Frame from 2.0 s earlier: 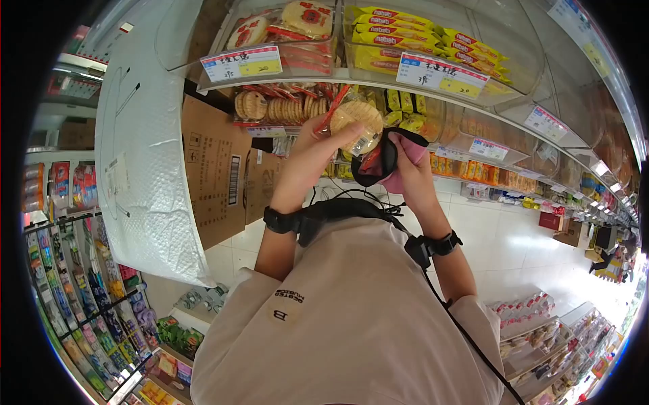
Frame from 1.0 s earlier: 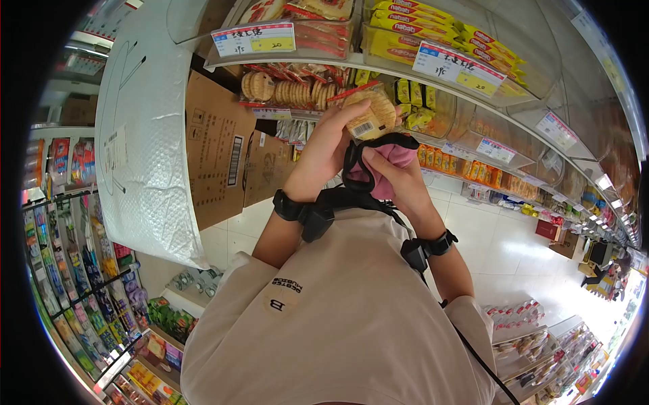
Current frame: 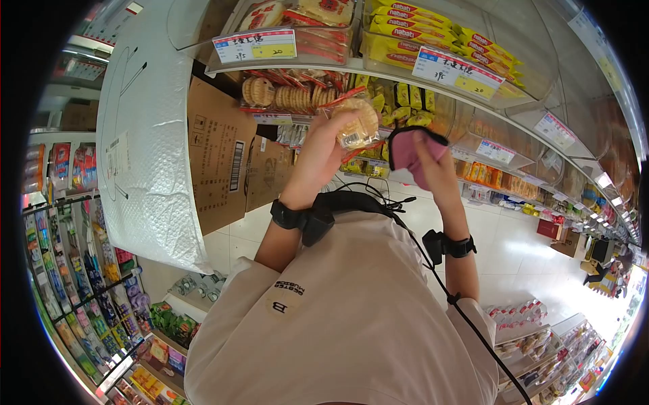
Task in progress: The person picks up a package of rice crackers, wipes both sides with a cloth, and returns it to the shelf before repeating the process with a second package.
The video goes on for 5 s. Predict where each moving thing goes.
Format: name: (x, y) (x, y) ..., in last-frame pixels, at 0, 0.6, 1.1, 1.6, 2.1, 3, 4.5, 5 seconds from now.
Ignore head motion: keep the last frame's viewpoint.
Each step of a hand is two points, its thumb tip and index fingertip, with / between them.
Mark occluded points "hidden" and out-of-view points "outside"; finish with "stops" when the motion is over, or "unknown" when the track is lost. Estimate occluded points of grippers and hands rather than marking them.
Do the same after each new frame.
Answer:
pink cloth with black trim: (414, 152) (384, 138) (391, 133) (402, 112) (410, 128) (375, 132) (397, 137) (410, 134)
round rice cracker packet: (354, 122) hidden hidden (370, 126) (372, 121) hidden (373, 119) (371, 122)
left hand: (354, 111)/(366, 104) (356, 102)/(390, 111) (360, 103)/(394, 120) (378, 109)/(384, 107) (366, 99)/(362, 92) (348, 88)/(377, 93) (373, 99)/(378, 99) (383, 113)/(375, 103)
right hand: (413, 136)/(407, 136) (365, 137)/(368, 99) (370, 134)/(370, 101) (389, 120)/(385, 110) (388, 123)/(385, 106) (365, 142)/(362, 103) (396, 116)/(377, 108) (418, 113)/(399, 111)

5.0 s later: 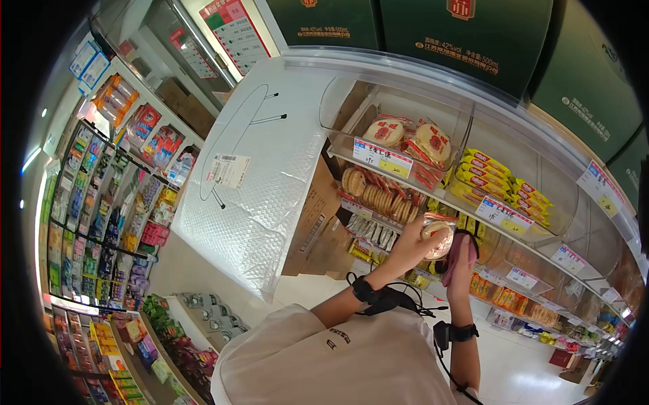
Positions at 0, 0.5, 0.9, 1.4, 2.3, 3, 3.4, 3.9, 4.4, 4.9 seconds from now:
pink cloth with black trim: (460, 253) (471, 250) (479, 246) (431, 253) (443, 275) (445, 264) (456, 254) (457, 261) (445, 265) (454, 251)
round rice cracker packet: (437, 238) (439, 258) (439, 251) (435, 228) (443, 244) (433, 227) (423, 238) (431, 245) (432, 248) (433, 252)
left hand: (447, 234)/(443, 225) (449, 253)/(449, 236) (444, 238)/(447, 236) (422, 219)/(435, 221) (436, 218)/(436, 226) (447, 236)/(431, 200) (431, 235)/(433, 212) (435, 230)/(433, 219) (446, 241)/(439, 225) (441, 240)/(445, 234)
right hand: (470, 239)/(457, 234) (460, 240)/(458, 237) (476, 240)/(474, 233) (424, 273)/(423, 243) (455, 253)/(445, 239) (448, 252)/(437, 243) (473, 243)/(463, 237) (449, 248)/(442, 247) (425, 264)/(443, 259) (445, 250)/(453, 232)

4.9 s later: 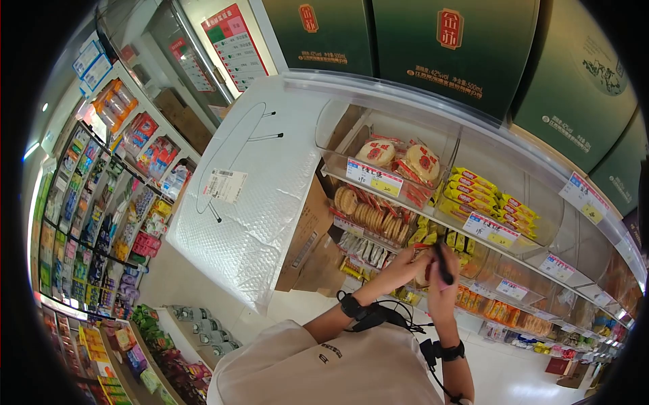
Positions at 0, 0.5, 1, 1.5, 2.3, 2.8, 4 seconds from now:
pink cloth with black trim: (443, 265) (440, 271) (448, 271) (446, 287) stops
round rice cracker packet: (423, 266) (413, 266) (422, 259) (415, 273) (335, 184) (339, 180) (382, 144)
left hand: (430, 255)/(434, 249) (421, 258)/(424, 251) (428, 274)/(429, 250) (413, 288)/(418, 255) (341, 197)/(373, 179) (345, 198)/(376, 176) (374, 136)/(370, 132)
right hand: (434, 265)/(442, 247) (438, 265)/(434, 255) (435, 265)/(433, 254) (417, 292)/(418, 278) (427, 279)/(426, 280) (428, 279)/(427, 280) (434, 276)/(434, 278)

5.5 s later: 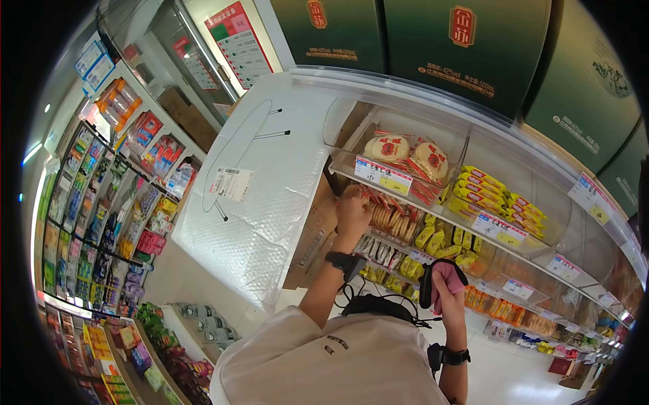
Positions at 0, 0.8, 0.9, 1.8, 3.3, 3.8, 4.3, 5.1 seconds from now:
pink cloth with black trim: (444, 281) (428, 266) (421, 269) (435, 260) (448, 265) (437, 269) (427, 264) (432, 257)
round rice cracker packet: (354, 196) (421, 236) (427, 239) (423, 236) (431, 244) (429, 244) (418, 231) (424, 227)
left hand: (367, 205)/(362, 189) (425, 230)/(432, 232) (419, 223)/(429, 228) (422, 224)/(441, 237) (423, 227)/(419, 215) (429, 230)/(427, 220) (406, 220)/(425, 219) (415, 221)/(431, 224)
right hand: (438, 272)/(434, 271) (416, 275)/(430, 244) (405, 287)/(416, 255) (418, 277)/(426, 248) (429, 258)/(431, 250) (435, 254)/(424, 258) (423, 263)/(424, 247) (423, 265)/(422, 250)

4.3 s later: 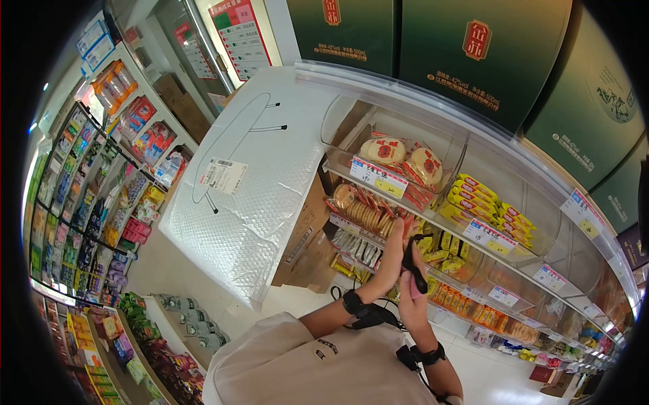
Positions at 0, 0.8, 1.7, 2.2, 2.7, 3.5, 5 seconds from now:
pink cloth with black trim: (416, 267) (422, 261) (408, 258) (420, 274) (420, 275) (416, 281) (442, 277)
round rice cracker packet: (409, 234) (413, 231) (401, 235) (411, 247) (414, 247) (412, 247) (417, 250)
left hand: (399, 223)/(416, 223) (406, 225)/(421, 229) (383, 215)/(415, 222) (419, 241)/(424, 239) (425, 254)/(427, 240) (422, 254)/(424, 236) (408, 230)/(411, 235)
right hand: (413, 267)/(414, 250) (413, 268)/(412, 253) (397, 272)/(411, 243) (426, 254)/(416, 250) (436, 253)/(425, 245) (432, 252)/(411, 248) (424, 264)/(430, 271)

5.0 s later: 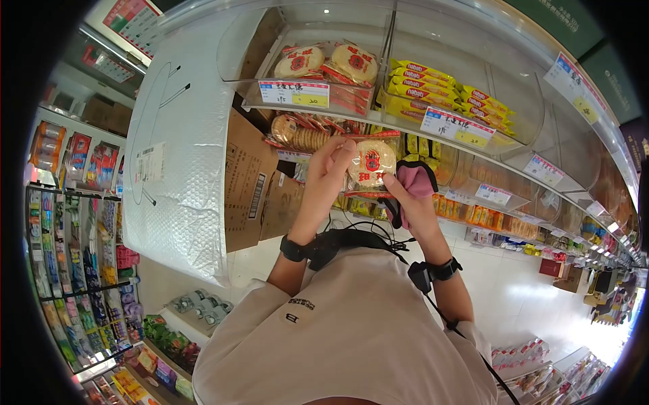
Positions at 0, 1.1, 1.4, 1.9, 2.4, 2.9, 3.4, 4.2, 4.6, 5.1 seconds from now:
pink cloth with black trim: (413, 187) (430, 169) (423, 174) (415, 161) (426, 163) (423, 162) (424, 161) (408, 186) (403, 191) (410, 192)
round rice cracker packet: (371, 163) (379, 167) (379, 162) (409, 188) (410, 187) (408, 188) (409, 187) (389, 180) (367, 172) (374, 175)
left hand: (350, 142)/(358, 147) (368, 175)/(363, 168) (372, 172)/(362, 164) (402, 216)/(412, 173) (401, 215)/(417, 168) unknown
right hand: (386, 177)/(396, 183) (424, 158)/(423, 165) (423, 160)/(420, 164) (431, 160)/(408, 159) (436, 159)/(408, 155) (433, 159)/(406, 156) (431, 159)/(406, 156) (422, 164)/(394, 165) (412, 164)/(392, 163) (386, 192)/(386, 185)

